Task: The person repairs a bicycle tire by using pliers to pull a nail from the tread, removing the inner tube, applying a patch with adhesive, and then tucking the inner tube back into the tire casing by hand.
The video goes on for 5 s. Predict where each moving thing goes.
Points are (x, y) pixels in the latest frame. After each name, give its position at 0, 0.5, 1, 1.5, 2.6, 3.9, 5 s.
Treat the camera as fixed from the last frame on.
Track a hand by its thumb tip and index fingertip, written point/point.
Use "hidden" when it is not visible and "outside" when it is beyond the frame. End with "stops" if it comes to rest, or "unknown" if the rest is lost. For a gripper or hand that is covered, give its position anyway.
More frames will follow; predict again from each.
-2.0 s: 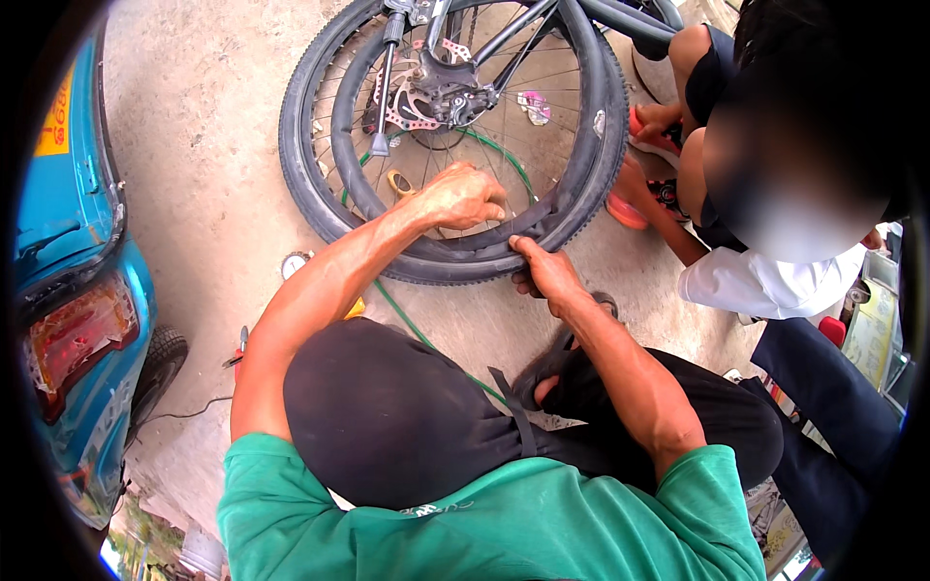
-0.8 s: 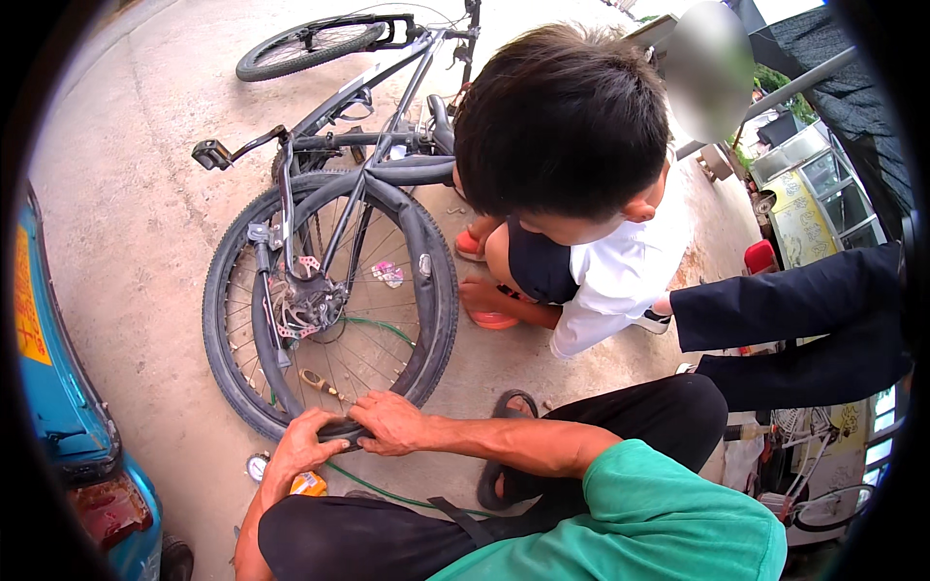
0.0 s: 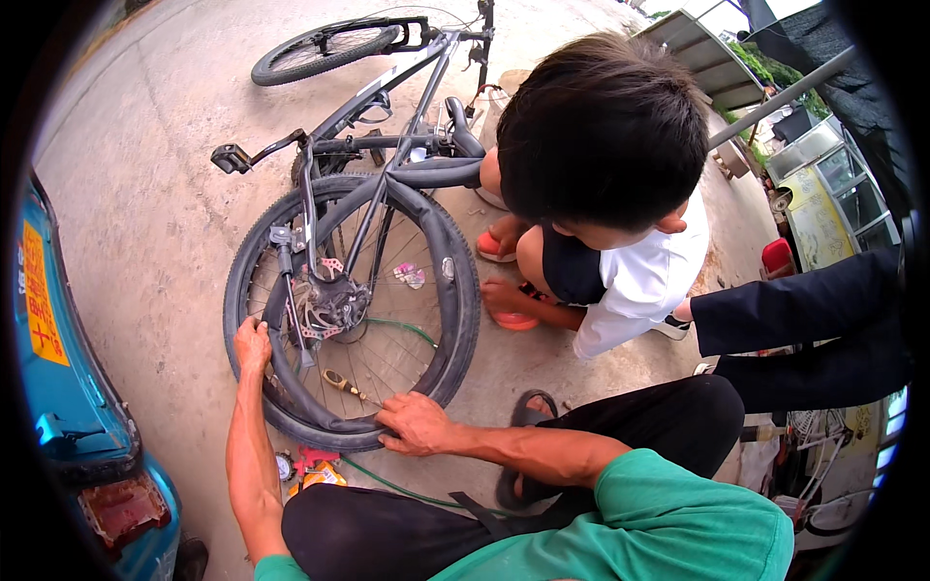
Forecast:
black rubber inner tube: (328, 421) (317, 426) (311, 428) (291, 421) (270, 432) (270, 417) (268, 417)
left hand: (263, 323)/(256, 324) (244, 359)/(233, 350) (238, 321)/(232, 322) (189, 343)/(189, 353) (158, 340)/(156, 348) (389, 450)/(371, 429) (390, 451)/(374, 439)
right hand: (385, 441)/(387, 424) (390, 442)/(391, 426) (397, 438)/(397, 422) (401, 439)/(404, 419) (430, 397)/(441, 381) (420, 399)/(435, 385) (423, 438)/(408, 413)

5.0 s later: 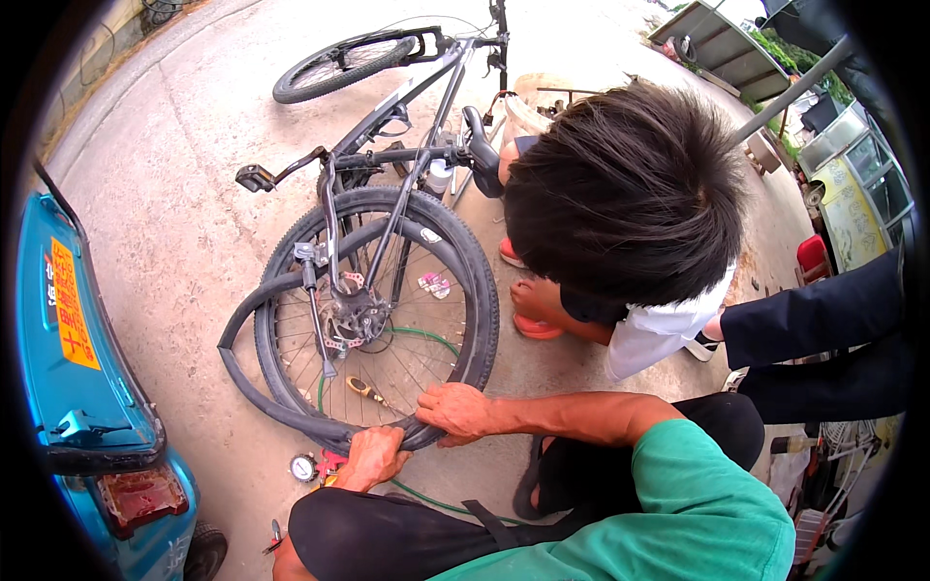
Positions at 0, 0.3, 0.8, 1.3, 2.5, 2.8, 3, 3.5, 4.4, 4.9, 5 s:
black rubber inner tube: (294, 418) (297, 420) (298, 425) (313, 433) (410, 437) (387, 427) (384, 420) (408, 427) (335, 437) (329, 446) (381, 432)
left hand: (411, 455)/(397, 442) (417, 449)/(405, 436) (399, 448)/(392, 430) (407, 457)/(386, 425) (396, 455)/(383, 444) (376, 439)/(362, 424) (379, 440)/(358, 412) (403, 462)/(392, 447) (424, 449)/(409, 420) (403, 440)/(396, 421) (383, 449)/(372, 431)
right hand: (444, 444)/(430, 419) (445, 435)/(433, 420) (449, 439)/(437, 415) (456, 410)/(466, 385) (461, 375)/(479, 359) (464, 378)/(478, 363) (461, 382)/(475, 367) (445, 415)/(456, 398) (435, 403)/(454, 390) (425, 410)/(444, 400) (427, 404)/(446, 395)

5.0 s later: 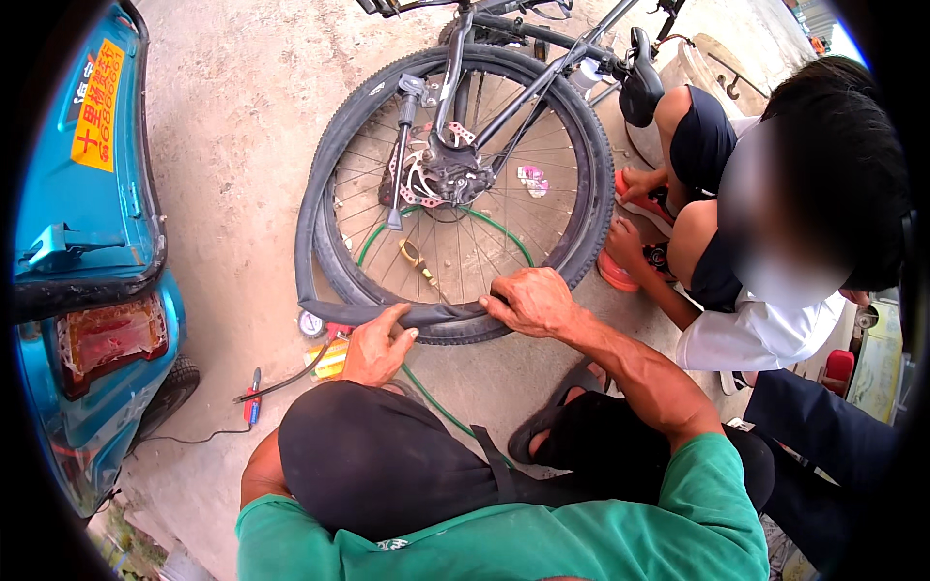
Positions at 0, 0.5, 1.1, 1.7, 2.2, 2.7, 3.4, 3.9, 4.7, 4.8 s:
black rubber inner tube: (421, 314) (405, 301) (380, 295) (345, 277) (374, 307) (429, 303) (377, 300) (429, 313) (464, 311) (459, 313)
left hand: (416, 334)/(411, 309) (424, 354)/(419, 306) (465, 350)/(462, 311) (424, 345)/(425, 315) (472, 339)/(470, 311) (414, 316)/(407, 288) (459, 338)/(457, 315) (398, 332)/(391, 314) (440, 327)/(415, 319) (442, 331)/(417, 320)
right hand: (486, 303)/(508, 301) (502, 291)/(527, 288) (472, 325)/(489, 318) (492, 306)/(516, 301) (476, 310)/(496, 304) (485, 315)/(508, 304) (464, 319)/(482, 313) (482, 306)/(503, 302) (493, 301)/(513, 292) (489, 303)/(509, 295)

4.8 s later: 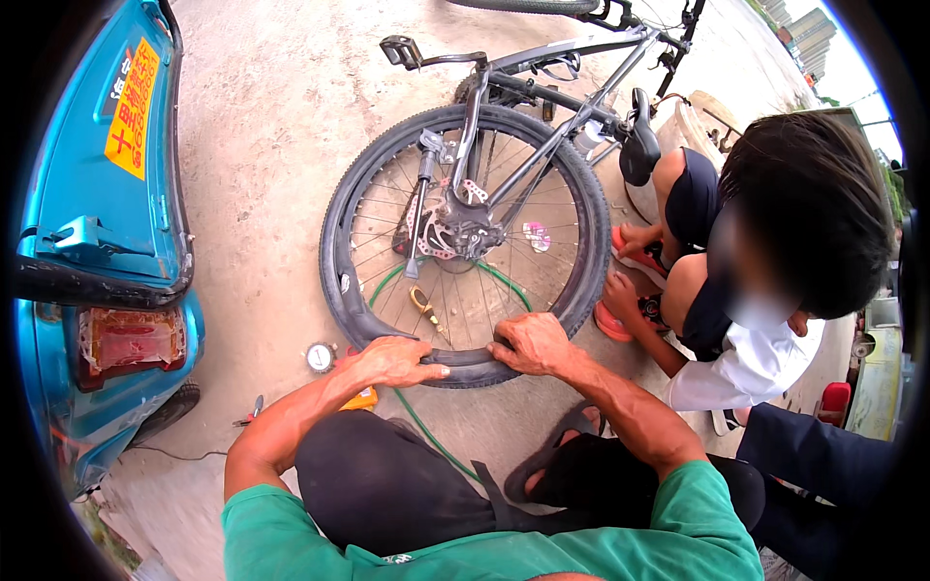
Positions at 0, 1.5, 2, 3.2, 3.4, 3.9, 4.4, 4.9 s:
black rubber inner tube: (462, 357) (457, 352) (449, 350) (473, 358) (461, 362) (492, 356) (501, 359) (506, 352)
left hand: (446, 374)/(421, 362) (429, 356)/(430, 342) (426, 366)/(424, 344) (445, 400)/(451, 365) (427, 395)/(427, 360) (451, 360)/(450, 346) (467, 373)/(446, 362) (470, 368)/(452, 353)
right hand: (491, 350)/(510, 342) (483, 356)/(504, 351) (478, 388)/(483, 350) (495, 381)/(507, 360) (495, 380)/(504, 360) (574, 293)/(601, 260) (568, 303)/(570, 300) (580, 285)/(570, 291)

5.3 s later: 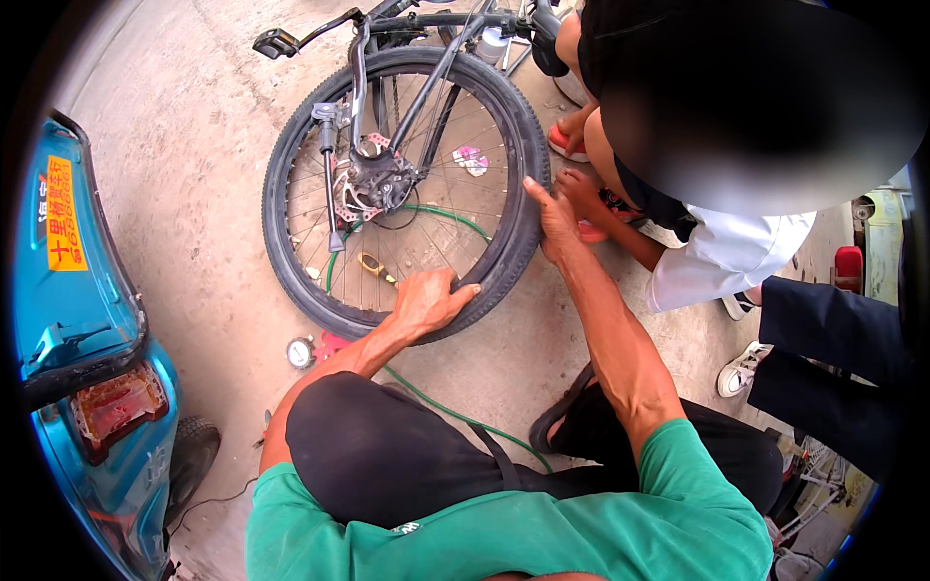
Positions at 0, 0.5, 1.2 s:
black rubber inner tube: (487, 264) (466, 284) (487, 254)
left hand: (477, 289)/(445, 292) (436, 298)/(430, 282) (484, 274)/(462, 262)
right hand: (524, 180)/(524, 183) (510, 207)/(502, 212) (503, 234)/(499, 233)

